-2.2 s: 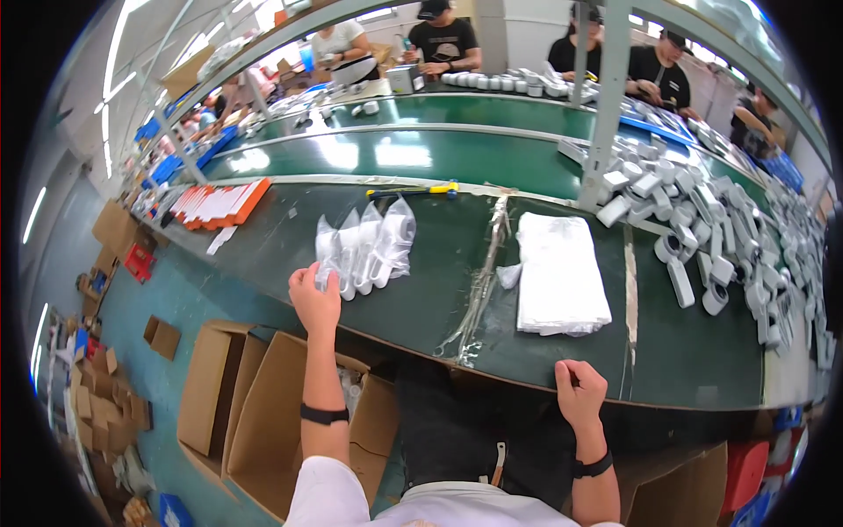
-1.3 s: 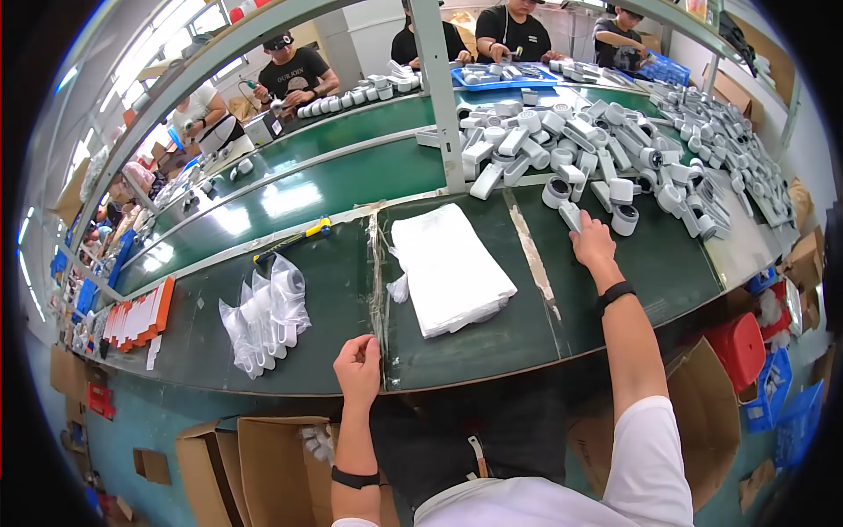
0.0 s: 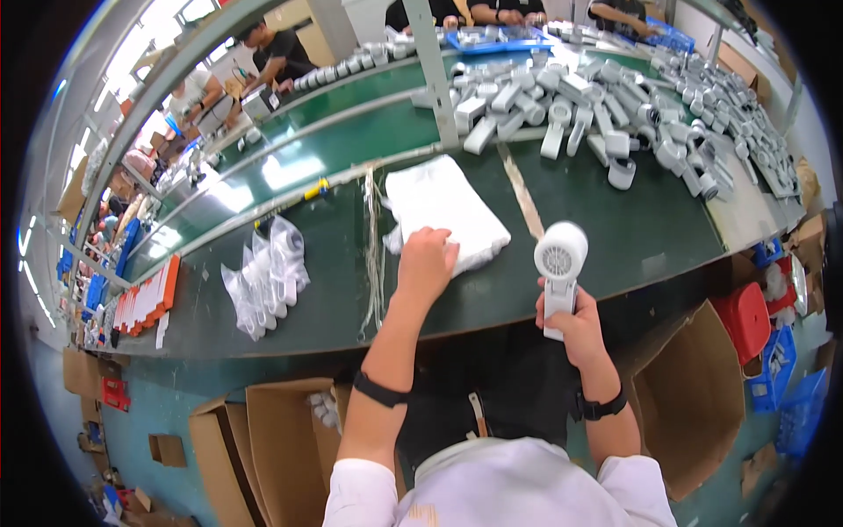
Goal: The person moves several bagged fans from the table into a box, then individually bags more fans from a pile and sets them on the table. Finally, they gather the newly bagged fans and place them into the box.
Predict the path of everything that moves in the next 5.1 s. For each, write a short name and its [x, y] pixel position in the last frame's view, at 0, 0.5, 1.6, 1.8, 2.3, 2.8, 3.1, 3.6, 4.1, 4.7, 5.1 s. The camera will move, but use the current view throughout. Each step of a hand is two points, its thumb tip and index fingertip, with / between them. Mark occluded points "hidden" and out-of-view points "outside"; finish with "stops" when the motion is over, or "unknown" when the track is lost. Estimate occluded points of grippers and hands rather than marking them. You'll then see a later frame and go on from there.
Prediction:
white handheld fan: [560, 273] [552, 291] [488, 294] [491, 278] [483, 270] [358, 271] [218, 321] [227, 309] [228, 311] [233, 301] [233, 301]
clear plastic bag: [441, 217] [447, 225] [459, 252] [486, 263] [484, 271] [376, 272] [219, 322] [225, 309] [227, 311] [233, 301] [233, 301]
left hand: [447, 240]/[446, 233] [459, 237]/[457, 239] [464, 272]/[462, 268] [498, 307]/[497, 300] [479, 301]/[478, 280] [379, 308]/[384, 294] [237, 340]/[239, 337] [245, 321]/[232, 318] [250, 312]/[231, 322] [243, 321]/[224, 314] [386, 294]/[381, 284]
right hand: [550, 320]/[541, 283] [541, 324]/[533, 303] [490, 307]/[495, 260] [495, 289]/[513, 249] [481, 295]/[490, 259] [464, 313]/[465, 308] [483, 294]/[484, 295] [486, 291]/[487, 294] [485, 291]/[486, 295] [474, 298]/[477, 296] [555, 244]/[557, 234]

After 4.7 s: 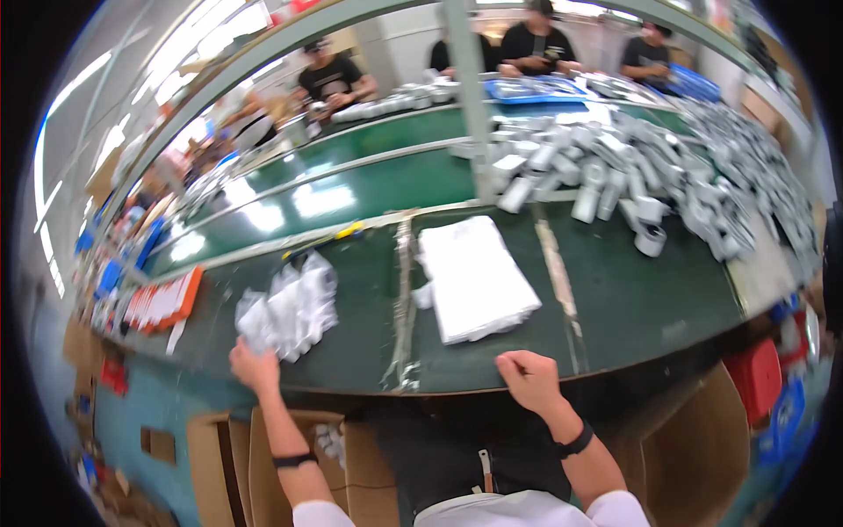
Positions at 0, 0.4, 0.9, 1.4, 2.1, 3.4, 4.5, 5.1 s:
white handheld fan: [647, 236] [647, 236] [644, 234] [617, 309] [596, 356] [521, 393] [515, 351] [493, 351]
clear plastic bag: hidden hidden hidden hidden hidden [479, 284] [508, 345] [491, 352]
left hand: [259, 349]/[240, 339] [409, 347]/[405, 336] [410, 347]/[406, 343] [446, 361]/[445, 340] [508, 365]/[504, 341] [486, 305]/[485, 304] [523, 376]/[527, 373] [508, 376]/[504, 349]
right hand: [497, 360]/[500, 358] [581, 313]/[584, 302] [633, 246]/[660, 226] [655, 325]/[646, 272] [576, 366]/[564, 356] [524, 405]/[527, 362] [512, 368]/[529, 325] [516, 356]/[519, 341]

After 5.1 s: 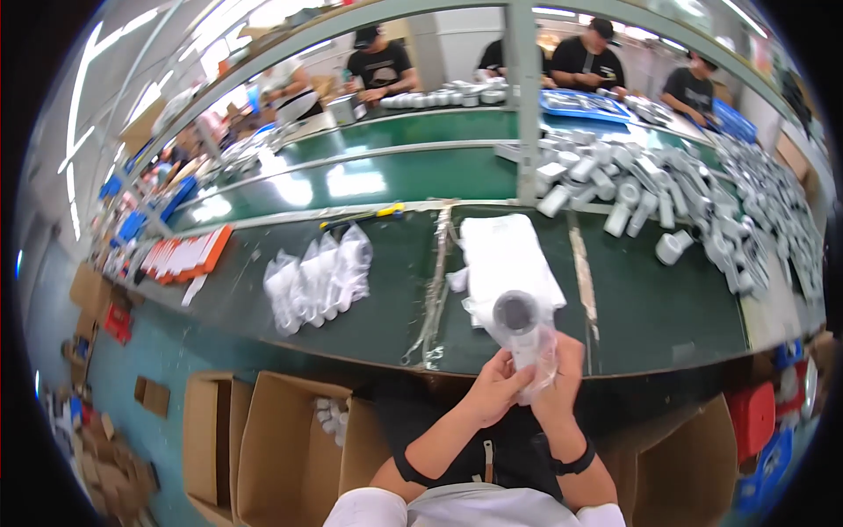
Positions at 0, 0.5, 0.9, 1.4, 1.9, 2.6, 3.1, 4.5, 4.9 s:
white handheld fan: [281, 294] [281, 294] [281, 294] [281, 294] [281, 290] [281, 291] [284, 287] [296, 284] [290, 273]
clear plastic bag: [281, 294] [281, 294] [281, 294] [281, 294] [281, 290] [281, 291] [284, 287] [296, 284] [290, 273]
white handheld fan: [523, 336] [283, 315] [248, 307] [264, 304] stops
clear plastic bag: [522, 336] [290, 307] [251, 307] [264, 304] stops
left hand: [530, 365]/[529, 340] [312, 344]/[305, 333] [256, 329]/[247, 329] [324, 284]/[293, 276] [340, 297]/[304, 281] [348, 300]/[312, 276] [345, 299]/[320, 273] [361, 295]/[338, 285] [360, 305]/[339, 286]
right hand: [542, 345]/[546, 331] [508, 364]/[510, 359] stops

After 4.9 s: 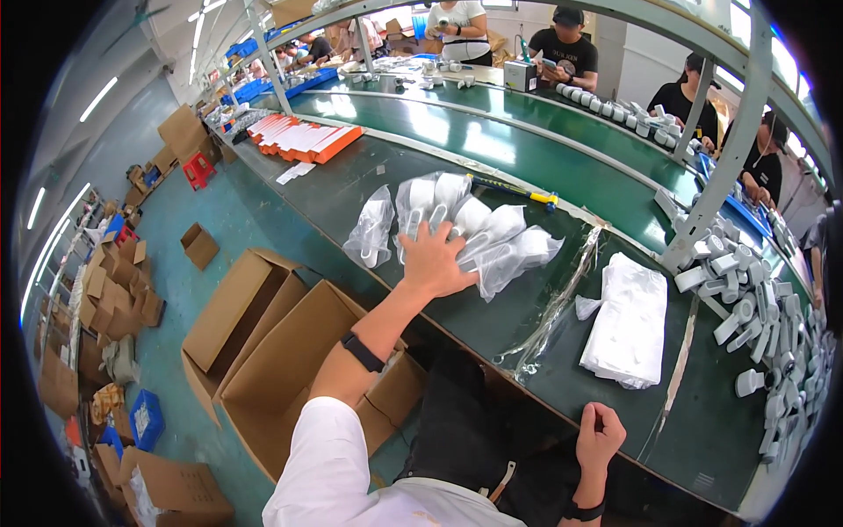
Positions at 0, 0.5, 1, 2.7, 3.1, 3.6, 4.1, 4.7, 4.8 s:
white handheld fan: [418, 208] [244, 282] [288, 394] hidden hidden hidden hidden hidden hidden
clear plastic bag: [418, 208] [244, 282] [288, 394] hidden hidden hidden hidden hidden hidden
bunch of bagged fans: [472, 232] [313, 287] [318, 376] [355, 360] hidden hidden hidden hidden hidden
left hand: [473, 276]/[460, 246] [329, 335]/[297, 315] [332, 391]/[314, 389] [312, 320]/[312, 318] [434, 318]/[440, 315] [504, 315]/[500, 309] [618, 447]/[628, 439] [626, 452]/[634, 445] [623, 452]/[631, 445]
right hand: [590, 406]/[591, 407] [597, 407]/[598, 407] [510, 370]/[512, 360] [472, 348]/[484, 329] [513, 401]/[526, 376] [731, 451]/[742, 453] unknown

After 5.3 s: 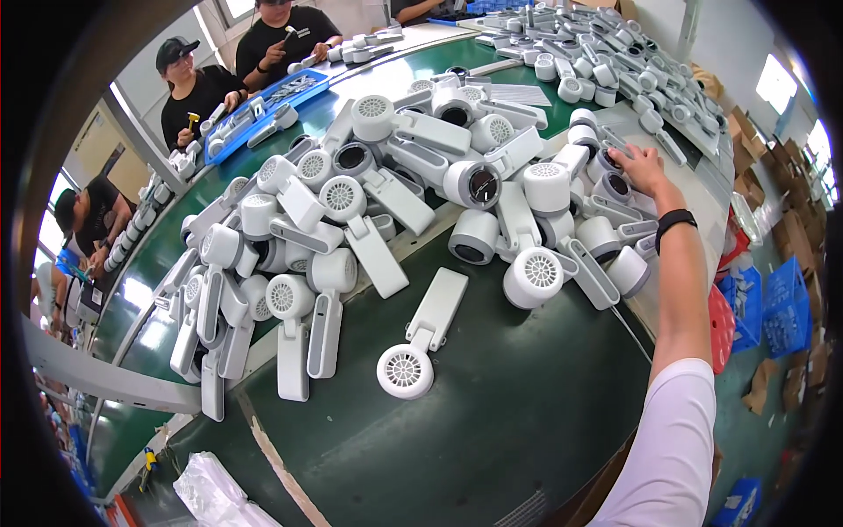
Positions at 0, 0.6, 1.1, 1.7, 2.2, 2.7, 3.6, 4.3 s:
heap of white fans: [553, 211] [556, 218] [537, 250] [471, 282] [461, 295] stops
white handheld fan: hidden hidden hidden [568, 271] [601, 277] [549, 356] [397, 458] [397, 458]
white handheld fan: hidden hidden hidden [618, 194] [618, 194] [618, 194] [595, 166] [694, 297]
right hand: [610, 154]/[630, 143] [612, 157]/[631, 157] [607, 198]/[628, 205] [561, 288]/[578, 280] [605, 293]/[590, 296] [582, 379]/[568, 355] [573, 186]/[585, 166] [661, 345]/[662, 293]

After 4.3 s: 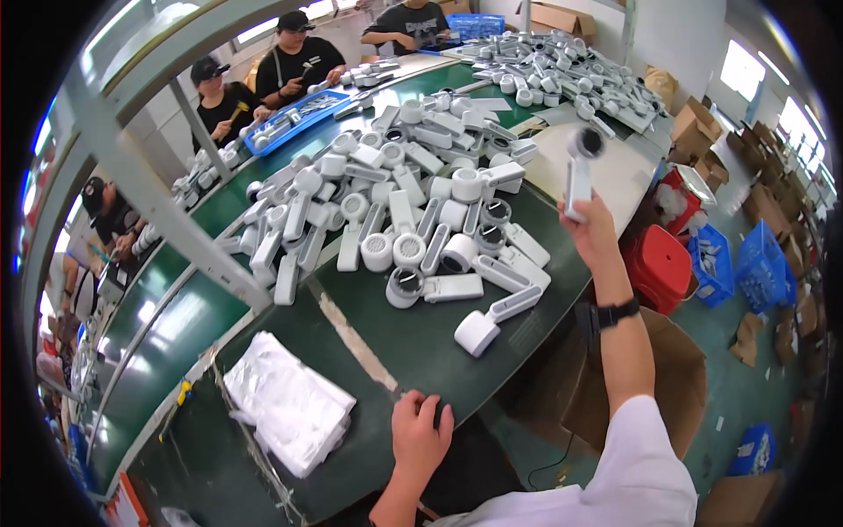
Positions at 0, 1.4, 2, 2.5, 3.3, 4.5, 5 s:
white handheld fan: [581, 169] [372, 416] [364, 499] [350, 479] [338, 471] [327, 469] [326, 467]
clear plastic bag: hidden [288, 401] [288, 406] [292, 417] [303, 439] [308, 436] [324, 443]
left hand: [445, 411]/[435, 400] [300, 426]/[293, 414] [307, 423]/[308, 415] [303, 448]/[309, 437] [329, 468]/[326, 462] [303, 462]/[305, 450] [342, 472]/[341, 467]
right hand: [576, 202]/[576, 186] [388, 416]/[381, 399] [388, 487]/[361, 436] [371, 466]/[350, 412] [354, 461]/[348, 408] [376, 461]/[359, 422] [355, 464]/[344, 424]

